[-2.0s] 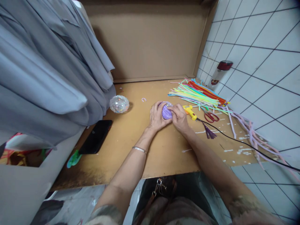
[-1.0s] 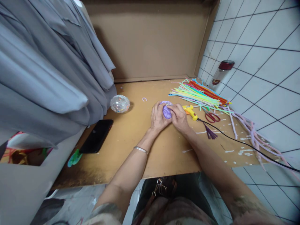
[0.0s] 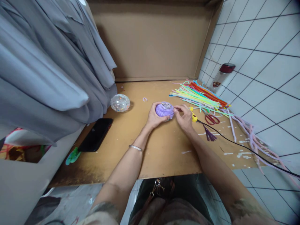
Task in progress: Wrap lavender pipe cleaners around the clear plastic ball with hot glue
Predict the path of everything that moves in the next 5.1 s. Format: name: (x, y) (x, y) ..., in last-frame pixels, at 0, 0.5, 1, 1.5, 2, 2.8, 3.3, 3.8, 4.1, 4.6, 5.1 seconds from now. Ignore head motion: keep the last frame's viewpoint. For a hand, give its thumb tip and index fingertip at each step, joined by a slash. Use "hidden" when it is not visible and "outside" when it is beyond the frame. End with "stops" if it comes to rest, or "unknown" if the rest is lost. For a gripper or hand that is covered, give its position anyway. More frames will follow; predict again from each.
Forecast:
yellow hot glue gun: (192, 112) (192, 112) (187, 111) (188, 106) (186, 102) (184, 102) stops
left hand: (169, 117)/(162, 104) (166, 117)/(160, 105) (163, 115)/(156, 104) (165, 115)/(159, 103) (168, 117)/(162, 104) stops
right hand: (175, 109)/(172, 108) (180, 107)/(177, 107) (183, 113)/(190, 111) (186, 111)/(192, 107) (184, 107)/(189, 103) stops

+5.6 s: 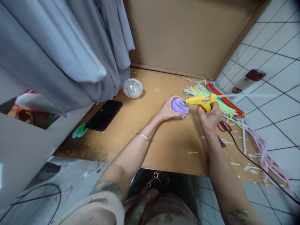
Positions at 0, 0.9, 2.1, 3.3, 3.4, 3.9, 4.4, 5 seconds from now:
yellow hot glue gun: (203, 101) (203, 101) (203, 101) (203, 101) (203, 101) (207, 101) (201, 111) (210, 114)
right hand: (199, 107)/(205, 106) (200, 107)/(205, 106) (199, 107)/(204, 107) (200, 107)/(204, 107) (199, 107)/(204, 107) (200, 106)/(206, 109) (198, 114)/(206, 113) (186, 108)/(185, 108)

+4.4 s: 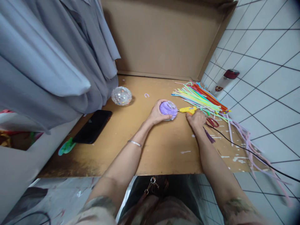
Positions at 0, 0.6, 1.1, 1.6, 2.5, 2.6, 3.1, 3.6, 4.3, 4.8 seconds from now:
left hand: (171, 117)/(167, 102) (172, 117)/(169, 103) (172, 118)/(170, 103) (171, 119)/(170, 104) (167, 109)/(170, 104) (167, 109)/(170, 104) (168, 109)/(170, 104) (168, 106)/(169, 104) (169, 108)/(169, 104) (169, 108)/(169, 104)
right hand: (187, 114)/(195, 112) (173, 110)/(173, 109) (176, 109)/(172, 110) (175, 110)/(171, 111) (173, 111)/(169, 112) (173, 111)/(168, 112) (173, 112)/(167, 112) (172, 112)/(167, 113) (173, 111)/(169, 111) (173, 111)/(172, 108)

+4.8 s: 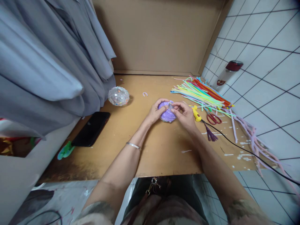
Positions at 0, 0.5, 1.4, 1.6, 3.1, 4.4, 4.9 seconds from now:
right hand: (172, 110)/(171, 106) (172, 109)/(172, 106) (171, 110)/(170, 111) (171, 110)/(168, 111) stops

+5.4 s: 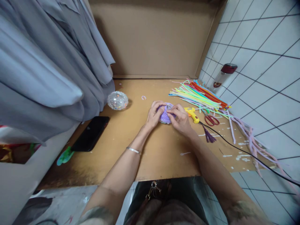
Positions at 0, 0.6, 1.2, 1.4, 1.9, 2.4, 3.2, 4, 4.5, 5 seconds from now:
yellow hot glue gun: (191, 113) (191, 113) (191, 113) (188, 112) (189, 101) (186, 101) stops
left hand: (164, 107)/(166, 107) (174, 124)/(169, 106) (170, 118)/(164, 103) (169, 119)/(163, 104) stops
right hand: (169, 114)/(165, 113) (171, 113)/(167, 111) (183, 110)/(190, 109) (185, 113)/(194, 112) (187, 106)/(194, 102) (184, 108)/(189, 103) stops

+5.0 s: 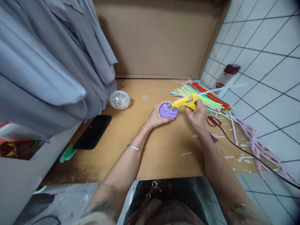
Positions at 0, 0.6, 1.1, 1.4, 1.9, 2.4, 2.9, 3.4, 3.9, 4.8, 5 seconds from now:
yellow hot glue gun: (188, 101) (188, 101) (188, 101) (187, 102) (189, 101) (190, 110) (197, 118) stops
left hand: (170, 120)/(168, 103) (170, 120)/(168, 103) (170, 120)/(168, 103) (170, 120)/(168, 103) (170, 120)/(168, 104) (170, 121)/(168, 104) (172, 122)/(172, 105) (172, 123)/(174, 106) (172, 123)/(174, 107) (168, 121)/(171, 105) (167, 111)/(170, 106)
right hand: (187, 108)/(191, 104) (188, 108)/(192, 105) (187, 108)/(191, 104) (187, 108)/(191, 104) (187, 107)/(191, 104) (188, 114)/(195, 111) (176, 108)/(174, 108) (174, 110)/(172, 111) (174, 110)/(171, 111) (170, 114)/(170, 112) (169, 114)/(169, 112)

